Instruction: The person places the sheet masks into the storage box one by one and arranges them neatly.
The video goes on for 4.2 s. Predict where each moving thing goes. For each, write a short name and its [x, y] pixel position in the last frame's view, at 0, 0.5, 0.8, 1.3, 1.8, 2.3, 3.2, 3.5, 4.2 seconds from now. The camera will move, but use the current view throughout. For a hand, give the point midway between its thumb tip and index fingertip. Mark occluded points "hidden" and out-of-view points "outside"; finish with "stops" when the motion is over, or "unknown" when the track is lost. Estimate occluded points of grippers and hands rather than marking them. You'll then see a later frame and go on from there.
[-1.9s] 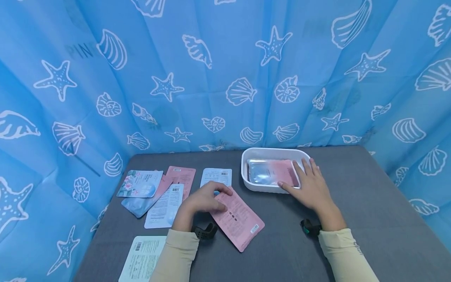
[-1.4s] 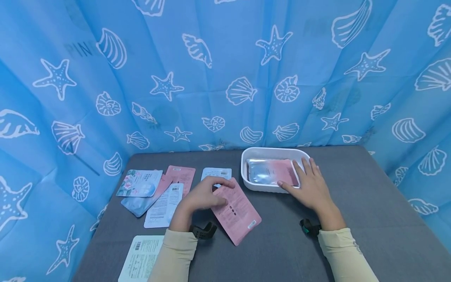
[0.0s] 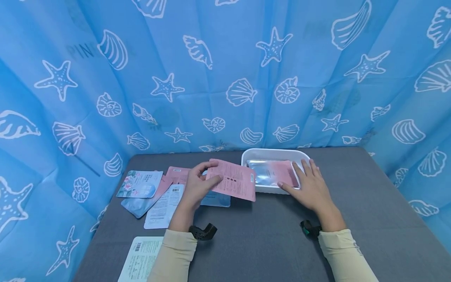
pink sheet mask packet: [231, 179] [231, 174] [231, 172] [231, 171] [232, 168] [234, 168] [260, 168] [268, 173] [268, 173]
left hand: [224, 170] [223, 168] [224, 167] [227, 167] [229, 167] [230, 168] [235, 170] [238, 173] [218, 170]

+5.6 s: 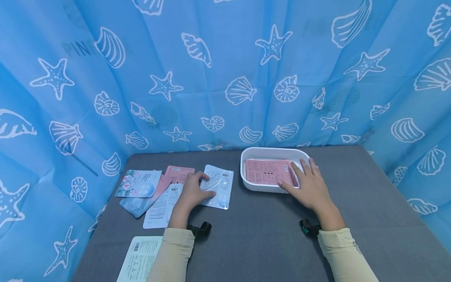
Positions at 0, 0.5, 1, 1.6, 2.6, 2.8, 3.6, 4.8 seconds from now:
pale blue sheet mask packet: [216, 186] [216, 188] [218, 186] [219, 177] [228, 172] [228, 172] [227, 170] [246, 169]
left hand: [217, 186] [218, 184] [219, 177] [219, 171] [226, 166] [226, 166] [225, 164] [237, 170]

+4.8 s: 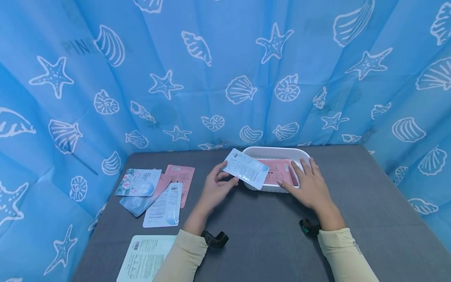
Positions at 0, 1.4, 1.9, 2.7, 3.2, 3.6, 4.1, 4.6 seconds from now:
pale blue sheet mask packet: [246, 168] [249, 169] [250, 170] [257, 169] [267, 171] stops
left hand: [237, 169] [264, 189] [250, 177] [243, 176] [253, 185] [251, 184] [247, 181] [244, 178]

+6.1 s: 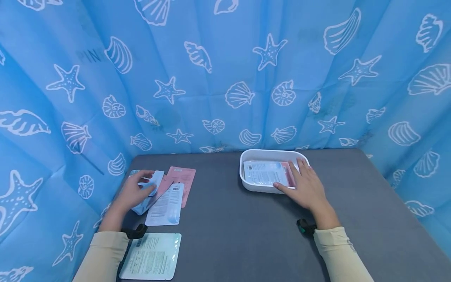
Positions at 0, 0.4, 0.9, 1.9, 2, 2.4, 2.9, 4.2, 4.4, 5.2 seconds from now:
floral blue sheet mask packet: [145, 182] [146, 182] [147, 183] [146, 182] [146, 182] [143, 185] [145, 190] [197, 177] [204, 175] [229, 169]
left hand: [158, 178] [156, 181] [155, 182] [160, 182] [160, 181] [154, 180] [153, 186] [193, 165] [200, 165] [222, 159]

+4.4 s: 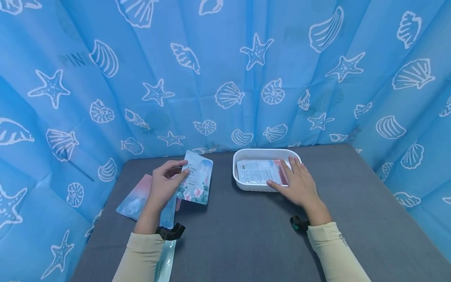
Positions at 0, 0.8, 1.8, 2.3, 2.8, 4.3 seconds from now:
floral blue sheet mask packet: [195, 177] [221, 170] [229, 175] [235, 182] [232, 174] [248, 169]
left hand: [192, 167] [214, 160] [221, 168] [228, 175] [227, 174] [235, 171]

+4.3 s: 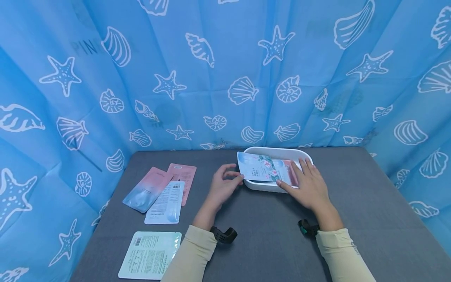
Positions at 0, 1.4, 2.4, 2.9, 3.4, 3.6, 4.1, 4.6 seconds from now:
floral blue sheet mask packet: [258, 168] [267, 170] stops
left hand: [244, 170] [245, 173] [186, 169] [162, 180] [152, 187] [154, 188] stops

